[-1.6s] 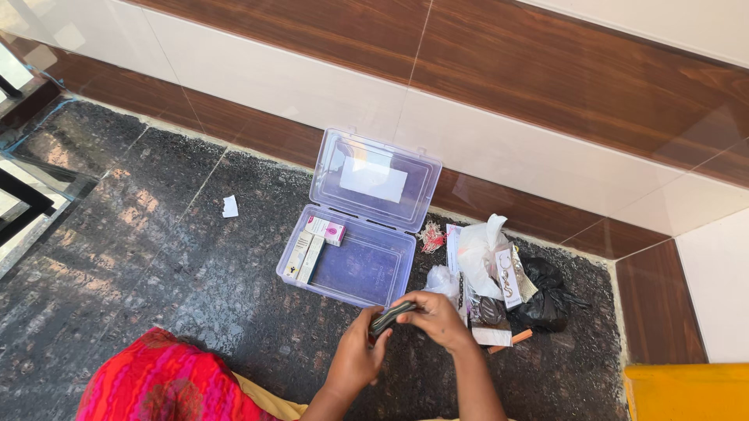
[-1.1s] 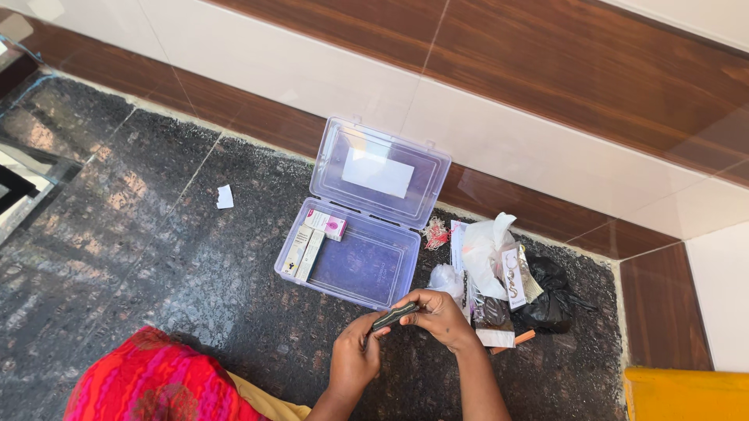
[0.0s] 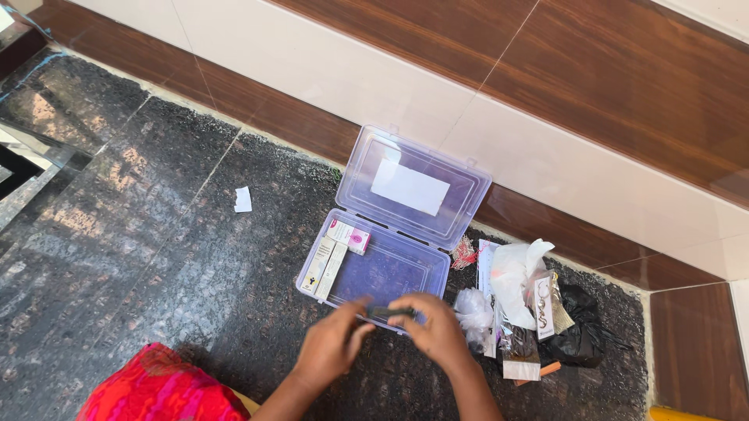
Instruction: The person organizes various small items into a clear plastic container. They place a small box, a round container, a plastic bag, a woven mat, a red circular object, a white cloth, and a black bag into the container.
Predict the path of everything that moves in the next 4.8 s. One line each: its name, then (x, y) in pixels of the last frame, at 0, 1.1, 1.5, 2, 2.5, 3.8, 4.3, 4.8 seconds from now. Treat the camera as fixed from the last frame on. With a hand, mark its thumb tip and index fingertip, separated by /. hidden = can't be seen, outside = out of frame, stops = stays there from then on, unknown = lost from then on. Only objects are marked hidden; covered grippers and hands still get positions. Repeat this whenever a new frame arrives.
stack of thin dark packets: (384, 313) (340, 304) (349, 300) stops
small crumpled translucent plastic bag: (473, 311) (473, 311) (473, 311) (473, 311) (467, 305) (423, 284) (384, 266) (368, 278)
left hand: (372, 324)/(370, 304) (311, 321)/(307, 296) (306, 292)/(297, 280) (330, 283)/(295, 265) (322, 295)/(287, 279) (393, 289)/(393, 286) (326, 284)/(302, 263) (322, 294)/(295, 262)
right hand: (390, 320)/(389, 310) (357, 303)/(350, 294) (404, 292)/(403, 295) (481, 323)/(502, 302) (470, 314)/(482, 294) (426, 289)/(429, 273) (393, 276)/(395, 259) (371, 299)/(367, 279)

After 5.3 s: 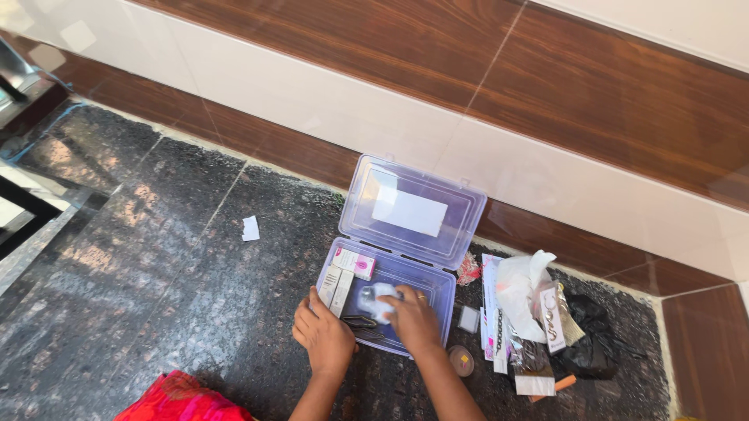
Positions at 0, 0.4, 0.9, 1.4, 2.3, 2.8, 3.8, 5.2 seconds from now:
small crumpled translucent plastic bag: (377, 301) (395, 287) (391, 285) (399, 285) stops
small round brown container: (461, 360) (461, 360) (461, 360) (461, 360) (461, 360) (461, 360) (458, 360) (358, 297)
left hand: (338, 325)/(310, 289) (344, 331)/(312, 292) (338, 322)/(308, 291) (381, 305)/(370, 277) (384, 307)/(373, 286) (387, 317)/(392, 297) (388, 316)/(384, 295) (328, 311)/(328, 289)
right hand: (386, 318)/(379, 300) (408, 300)/(396, 284) (403, 304)/(398, 284) (431, 332)/(426, 325) (552, 333)/(553, 319) (541, 325)/(543, 311) (454, 378)/(453, 348) (353, 313)/(363, 281)

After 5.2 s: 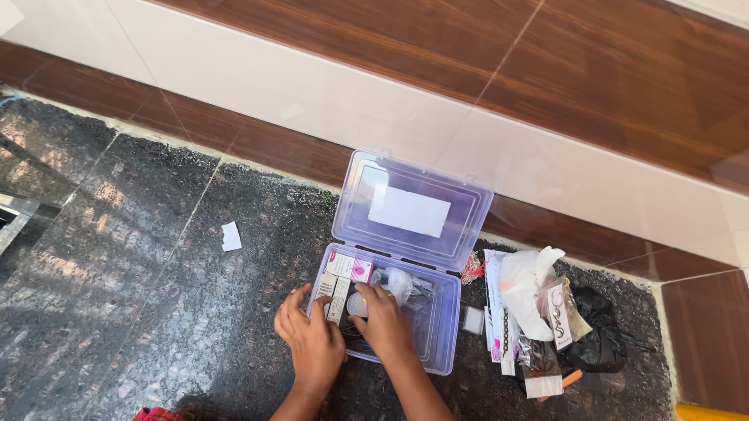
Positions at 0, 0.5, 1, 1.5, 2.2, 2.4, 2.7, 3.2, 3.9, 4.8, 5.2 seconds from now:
small square translucent box: (473, 320) (473, 320) (473, 320) (473, 320) (475, 322) (491, 308) (400, 316) (387, 319) (384, 318) (372, 325) (375, 325)
right hand: (353, 321)/(361, 286) (358, 325)/(371, 287) (363, 329)/(375, 293) (498, 331)/(499, 303) (468, 337)/(478, 305) (474, 317)/(500, 291) (392, 332)/(405, 296) (387, 338)/(389, 304) (377, 334)/(385, 300) (365, 333)/(355, 316) (362, 340)/(357, 334)

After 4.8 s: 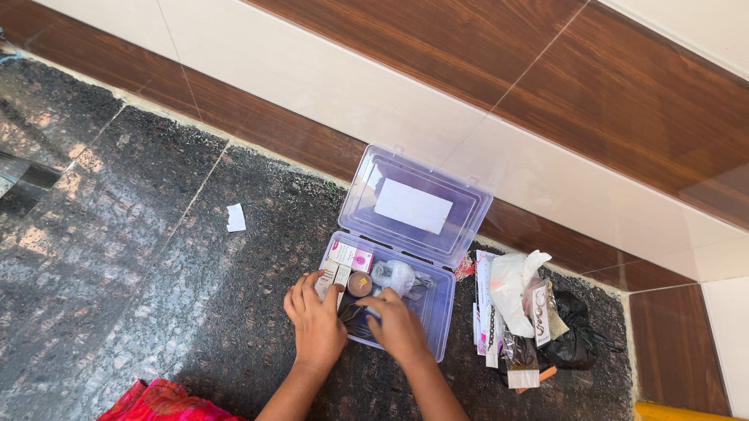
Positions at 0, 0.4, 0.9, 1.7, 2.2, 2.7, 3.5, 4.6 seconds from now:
stack of thin dark packets: (353, 316) (351, 319) (352, 320) hidden hidden hidden (357, 330) (354, 328)
left hand: (328, 316)/(337, 288) (327, 317)/(337, 289) (327, 313)/(336, 288) (376, 326)/(363, 308) (376, 323)/(359, 332) (372, 323)/(361, 316) (323, 314)/(317, 278) (329, 324)/(322, 283)
right hand: (367, 320)/(358, 302) (363, 326)/(358, 320) (363, 320)/(363, 309) (389, 325)/(372, 311) (378, 323)/(386, 302) (374, 320)/(369, 298) (379, 325)/(373, 304) (369, 337)/(372, 313)

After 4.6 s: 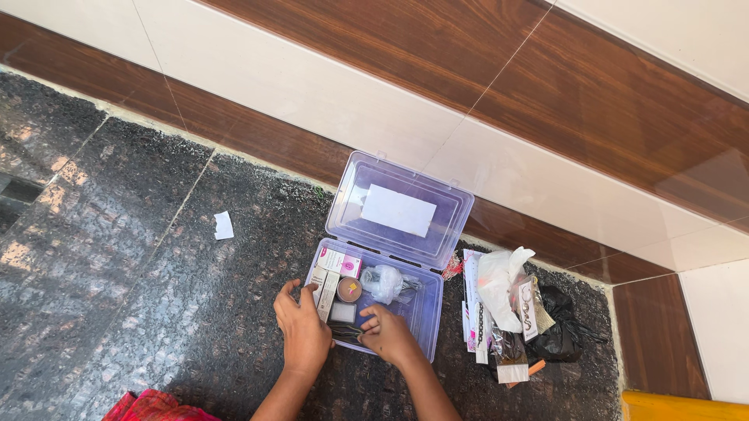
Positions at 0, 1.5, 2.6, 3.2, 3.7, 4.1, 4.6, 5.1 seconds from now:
stack of thin dark packets: (345, 331) (347, 333) (366, 339) (357, 334) (352, 336) (352, 337) (352, 337) hidden
left hand: (319, 328)/(311, 287) (317, 330)/(316, 291) (322, 288)/(318, 272) (318, 284)/(314, 277) (313, 284)/(310, 277) (311, 287)/(310, 281) (309, 288)/(304, 279) (380, 331)/(378, 300)
right hand: (360, 339)/(362, 315) (379, 336)/(368, 314) (398, 341)/(389, 329) (376, 346)/(371, 332) (373, 343)/(366, 336) (375, 336)/(367, 307) (379, 334)/(377, 311) (411, 336)/(397, 321)

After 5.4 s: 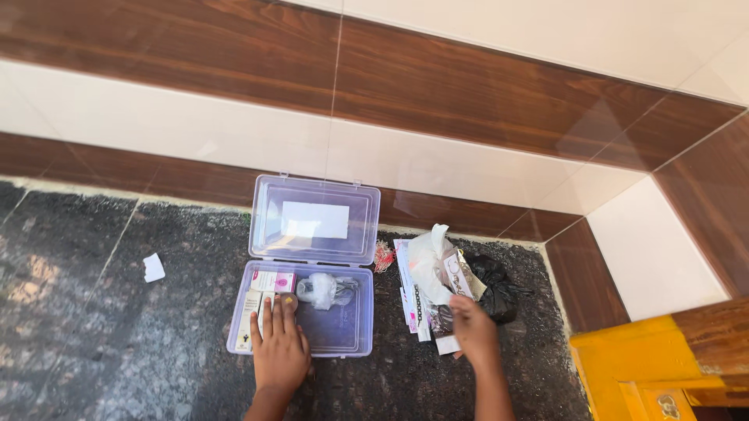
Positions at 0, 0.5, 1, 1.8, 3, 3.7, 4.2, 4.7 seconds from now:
white jewelry card in clear packet: (458, 277) (476, 292) (481, 288) (338, 330) (348, 321) (336, 333) stops
left hand: (298, 329)/(286, 302) (308, 336)/(292, 299) stops
right hand: (456, 311)/(452, 298) (477, 307)/(500, 290) (484, 304)/(493, 297) (354, 324)/(348, 309) (364, 312)/(359, 310) (353, 320)/(346, 318) (358, 320)/(344, 314) (369, 318)/(349, 311)

